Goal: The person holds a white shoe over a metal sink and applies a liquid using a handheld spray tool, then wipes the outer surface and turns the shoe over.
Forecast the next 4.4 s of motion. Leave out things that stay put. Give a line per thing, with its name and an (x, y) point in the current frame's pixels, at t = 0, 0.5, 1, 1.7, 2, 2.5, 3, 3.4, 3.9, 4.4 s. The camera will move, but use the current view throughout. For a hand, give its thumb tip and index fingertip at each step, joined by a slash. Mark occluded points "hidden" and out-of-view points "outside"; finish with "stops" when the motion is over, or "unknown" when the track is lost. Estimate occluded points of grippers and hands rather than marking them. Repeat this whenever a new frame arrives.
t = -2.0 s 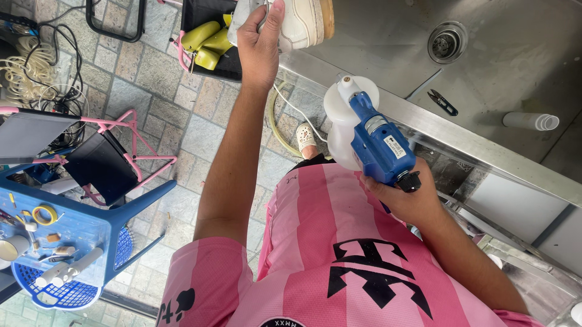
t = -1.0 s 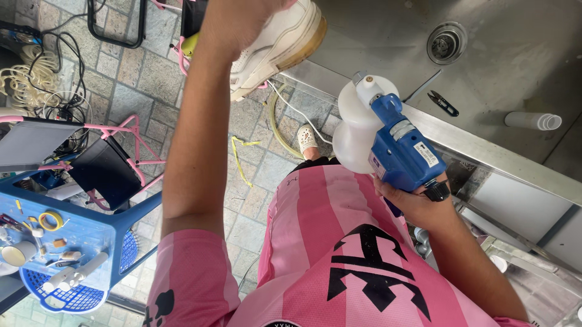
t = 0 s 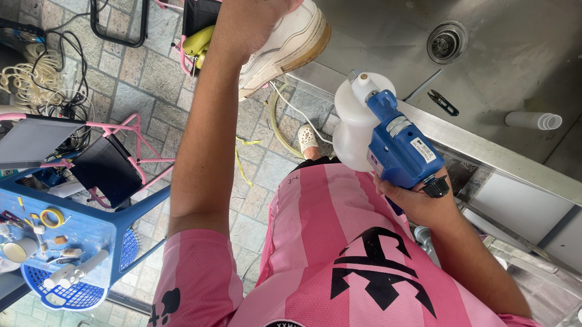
white sneaker with tan sole: (280, 44) (282, 44) (288, 41) (295, 41) (301, 40) (297, 46) (288, 40) stops
blue spray gun with white bottle: (391, 134) (381, 138) (380, 137) (375, 139) (378, 139) (392, 141) (394, 140) (395, 135) (394, 133) (377, 138)
left hand: outside/(288, 5) outside/(291, 1) outside/(297, 0) outside/(307, 2) (330, 7)/(317, 5) (323, 44)/(328, 12) (298, 38)/(300, 9) (298, 32)/(286, 17) stops
right hand: (378, 183)/(382, 165) (373, 186)/(377, 159) (371, 186)/(375, 162) (367, 186)/(368, 170) (371, 186)/(373, 177) (384, 184)/(390, 180) (382, 182)/(387, 175) (383, 178)/(387, 172) (381, 175)/(385, 170) (371, 181)/(372, 175)

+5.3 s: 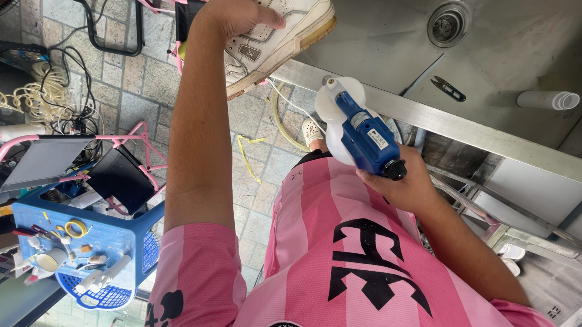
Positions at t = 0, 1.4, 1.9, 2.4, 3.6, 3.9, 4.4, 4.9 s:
white sneaker with tan sole: (273, 38) (251, 56) (246, 64) (249, 58) (250, 55) (276, 34) (308, 41) (357, 21)
blue spray gun with white bottle: (361, 128) (377, 85) (378, 81) (385, 80) (391, 87) (412, 91) (442, 115) (453, 124)
left hand: (282, 29)/(270, 15) (294, 35)/(278, 12) (279, 31)/(270, 30) (281, 32)/(269, 34) (292, 38)/(280, 29) (274, 35)/(263, 11) (311, 62)/(298, 39) (344, 77)/(334, 42)
right hand: (360, 174)/(365, 165) (385, 128)/(384, 105) (395, 124)/(396, 109) (399, 124)/(402, 115) (410, 126)/(406, 110) (422, 129)/(417, 116) (435, 138)/(433, 132) (431, 140)/(430, 128)

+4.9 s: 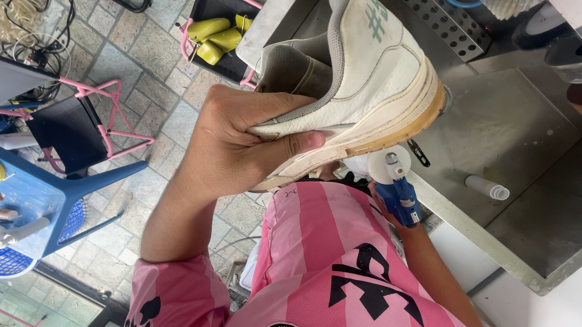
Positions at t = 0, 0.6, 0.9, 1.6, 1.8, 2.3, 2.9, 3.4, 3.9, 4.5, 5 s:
white sneaker with tan sole: (346, 95) (321, 92) (299, 67) (293, 56) (306, 56) (282, 41) (282, 30) stops
blue spray gun with white bottle: (393, 182) (386, 175) (387, 174) (386, 177) (385, 179) (385, 174) (385, 150) (379, 136) (377, 139) (374, 143) (370, 147)
left hand: (319, 135)/(321, 103) (319, 109)/(319, 79) (310, 69)/(303, 50) (297, 85)/(280, 15) (307, 89)/(297, 19) (293, 105)/(249, 31) (243, 64)/(237, 12) (253, 70)/(243, 18) (253, 73)/(243, 21) (254, 72)/(243, 21) (258, 73)/(239, 20)
right hand: (373, 189)/(375, 179) (384, 182)/(383, 171) (394, 178)/(385, 168) (397, 172)/(379, 165) (396, 174)/(381, 166) (398, 171)/(378, 165) (373, 179)/(377, 168) (363, 167)/(367, 158) (364, 176)/(372, 159) (364, 182)/(368, 169) (363, 185)/(366, 164)

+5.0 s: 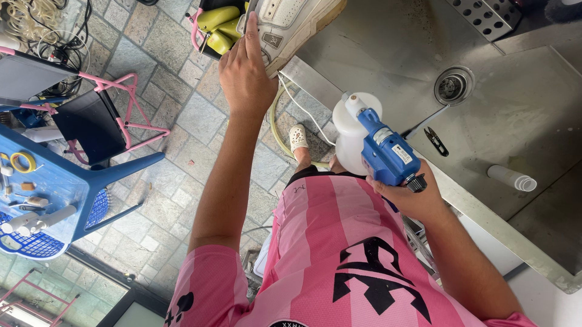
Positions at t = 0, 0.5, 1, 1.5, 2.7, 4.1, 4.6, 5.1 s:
blue spray gun with white bottle: (380, 144) (373, 146) (369, 147) (368, 146) (366, 146) (367, 146) (366, 146) (362, 145)
left hand: (266, 67)/(247, 13) (279, 71)/(252, 28) (282, 71)/(253, 29) (281, 70)/(255, 27) (282, 70)/(258, 28) stops
right hand: (372, 183)/(376, 161) (364, 185)/(367, 167) (360, 186)/(363, 170) (360, 186)/(362, 171) (361, 187)/(359, 171) stops

